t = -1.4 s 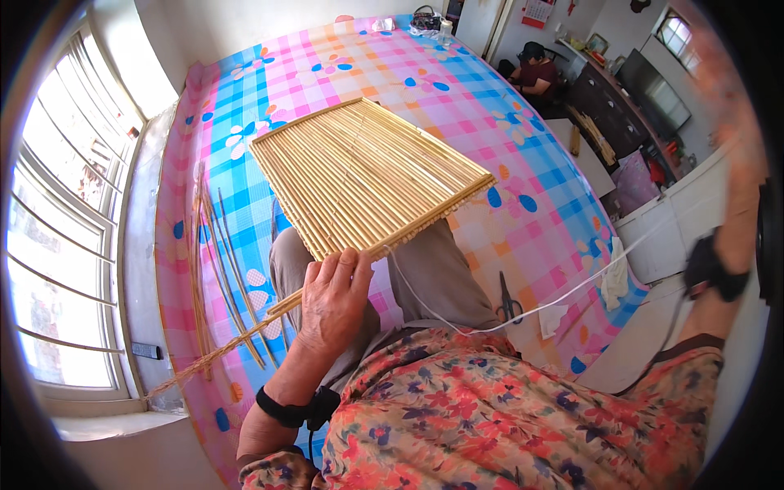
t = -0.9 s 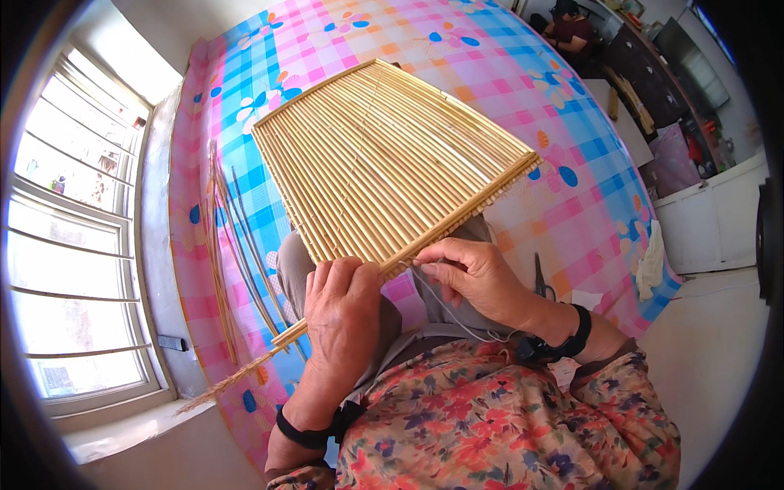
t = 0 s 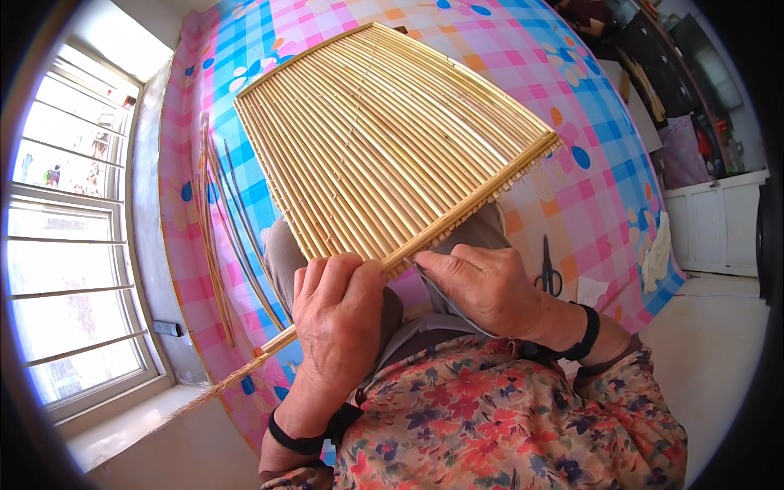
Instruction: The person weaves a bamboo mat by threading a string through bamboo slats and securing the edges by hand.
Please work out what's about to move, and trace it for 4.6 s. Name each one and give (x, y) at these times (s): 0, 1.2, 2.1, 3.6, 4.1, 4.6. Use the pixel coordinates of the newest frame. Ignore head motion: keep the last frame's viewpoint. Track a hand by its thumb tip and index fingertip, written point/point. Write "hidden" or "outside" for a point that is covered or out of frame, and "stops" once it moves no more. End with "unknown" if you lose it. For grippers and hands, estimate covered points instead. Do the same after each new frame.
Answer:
white string: (451, 309) (436, 302) (443, 304) (423, 278) stops

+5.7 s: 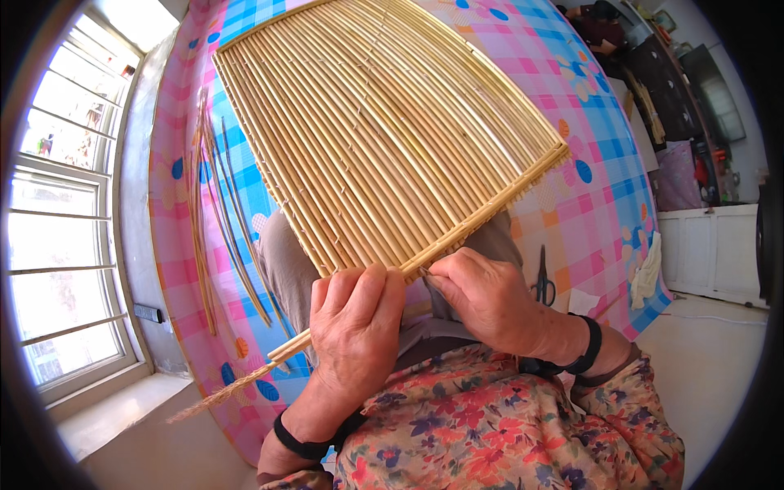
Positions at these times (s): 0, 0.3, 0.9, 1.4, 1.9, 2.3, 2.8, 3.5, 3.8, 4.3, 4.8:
bamboo slat mat: (382, 129) (382, 128) (375, 125) (361, 127) (349, 130) (352, 129) (350, 137) (356, 139) (360, 143) (363, 141) (360, 132)
white string: (429, 279) (458, 314) (459, 318) (454, 321) (457, 312) (455, 94) (410, 248) (423, 203) (442, 143) stops
left hand: (392, 296)/(399, 276) (392, 295)/(398, 273) (396, 298)/(402, 273) (404, 301)/(406, 276) (414, 293)/(415, 266) (396, 306)/(395, 275) (390, 311)/(387, 287) (384, 313)/(382, 283) (384, 318)/(381, 288) (380, 314)/(376, 286) (386, 319)/(382, 291)
right hand: (438, 284)/(434, 270) (454, 294)/(452, 270) (440, 275)/(444, 259) (422, 254)/(425, 242) (396, 224)/(412, 218) outside (415, 256)/(407, 253) (407, 163)/(396, 164) (414, 261)/(408, 260) (418, 263)/(403, 259) (417, 273)/(416, 262)

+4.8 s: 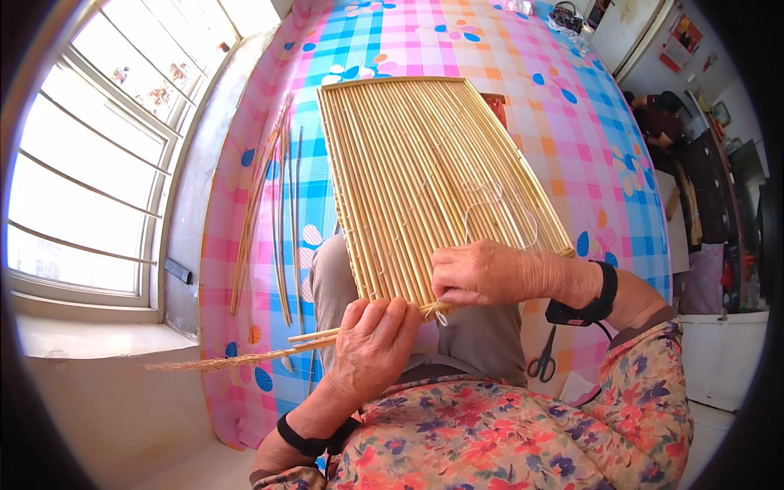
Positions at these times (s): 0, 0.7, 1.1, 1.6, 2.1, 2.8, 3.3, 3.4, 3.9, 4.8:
bamboo slat mat: (431, 184) (445, 182) (450, 183) (447, 185) (438, 190) (428, 208) (428, 208) (429, 207) (428, 196) (438, 193)
white string: (490, 206) (500, 202) (491, 203) (490, 203) (476, 216) (469, 227) (469, 226) (470, 226) (466, 222) (467, 212)
left hand: (409, 334)/(414, 309) (412, 324)/(422, 294) (419, 320)/(431, 298) (418, 330)/(429, 299) (396, 336)/(402, 318) (400, 346)/(405, 331) (399, 347)/(404, 331) (399, 345)/(403, 331) (401, 333)/(405, 317) (403, 320)/(408, 296)
right hand: (444, 304)/(446, 296) (428, 235)/(427, 237) (415, 234)/(405, 236) (414, 228)/(405, 231) (482, 289)/(474, 282) (497, 311)/(478, 304) (496, 311)/(477, 303) (492, 312)/(468, 302) (478, 306)/(477, 299) (497, 282)/(502, 280)

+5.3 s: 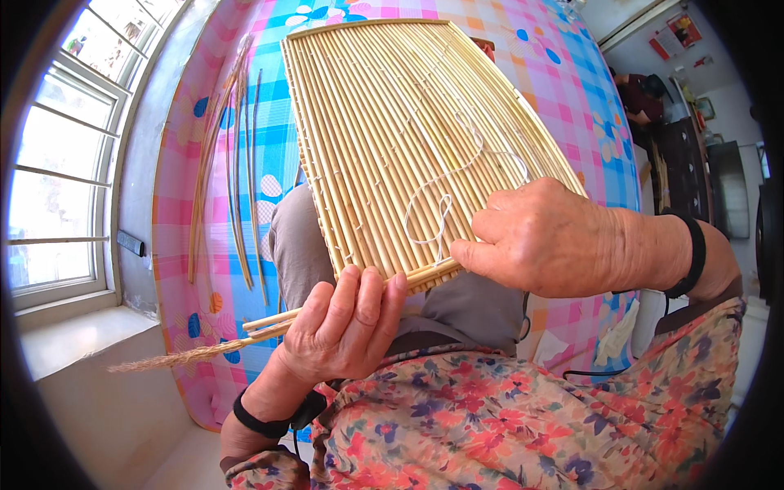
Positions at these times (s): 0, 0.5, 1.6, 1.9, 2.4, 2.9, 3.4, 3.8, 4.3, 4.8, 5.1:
bamboo slat mat: (414, 142) (414, 145) (410, 146) (409, 146) (410, 145) (410, 143) (415, 139) (414, 135) (415, 138) (417, 139) (449, 112)
white string: (461, 169) (459, 169) (457, 167) (456, 167) (455, 168) (454, 167) (463, 165) (462, 162) (457, 162) (460, 164) (453, 154)
left hand: (386, 300)/(392, 275) (388, 304)/(394, 279) (390, 306)/(396, 280) (388, 307)/(395, 282) (382, 311)/(392, 283) (381, 307)/(389, 279) (385, 295)/(392, 266) (386, 294)/(393, 266) (386, 301)/(392, 270) (380, 297)/(388, 267) (371, 247)/(389, 207)
right hand: (492, 256)/(472, 246) (494, 267)/(471, 250) (492, 266)/(489, 255) (487, 268)/(481, 255) (475, 273)/(480, 264) (464, 272)/(466, 265) (473, 252)/(473, 247) (466, 257)/(468, 250) (447, 269)/(448, 260) (419, 274)/(382, 246) (504, 241)/(497, 221)

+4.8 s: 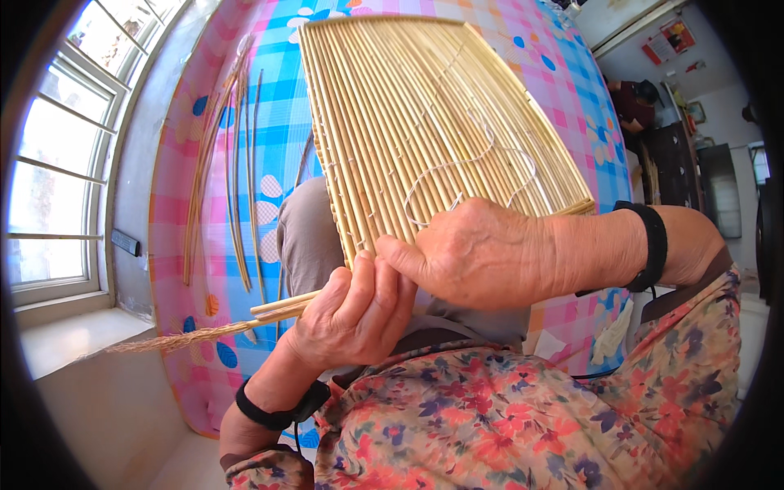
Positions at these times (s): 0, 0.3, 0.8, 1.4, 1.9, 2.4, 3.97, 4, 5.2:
bamboo slat mat: (429, 135) (465, 108) (590, 70) (565, 40) (568, 65) (513, 102) (470, 101) (470, 102) (449, 92)
white string: (472, 159) (473, 147) hidden hidden (454, 239) (530, 211) (524, 253) (522, 255) (427, 202)
left hand: (391, 292)/(400, 262) (387, 240)/(409, 198) (481, 67)/(506, 24) (438, 29)/outside (449, 63)/(478, 33) (445, 190)/(458, 164) (416, 225)/(424, 202) (417, 226)/(425, 202) (403, 239)/(412, 211)
right hand: (430, 268)/(394, 240) (520, 230)/(513, 212) (511, 94)/(474, 110) (463, 51)/(441, 57) (469, 269)/(473, 264) (485, 220)/(484, 185) (448, 236)/(438, 230) (438, 245)/(429, 242) (406, 290)/(407, 285)

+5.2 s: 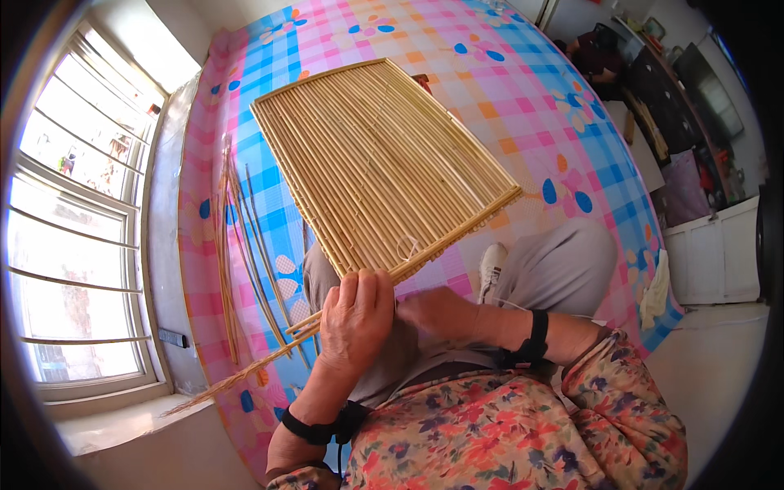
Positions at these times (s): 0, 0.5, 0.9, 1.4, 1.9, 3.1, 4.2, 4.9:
bamboo slat mat: (377, 159) (390, 168) (399, 170) (399, 170) (386, 176) (392, 137) (405, 133) (395, 173)
white string: (410, 249) (464, 272) hidden hidden hidden (408, 259) (410, 293) (437, 333)
left hand: (380, 297)/(378, 273) (373, 293)/(371, 270) (382, 291)/(380, 277) (397, 263)/(392, 259) (385, 266)/(382, 261) (357, 249)/(362, 196) (373, 232)/(385, 187) (442, 368)/(459, 341)
right hand: (412, 331)/(412, 326) (442, 276)/(434, 250) (396, 286)/(384, 284) (396, 292)/(382, 281) (399, 299)/(386, 284) (412, 288)/(421, 275) (429, 330)/(428, 333) (489, 407)/(490, 398)

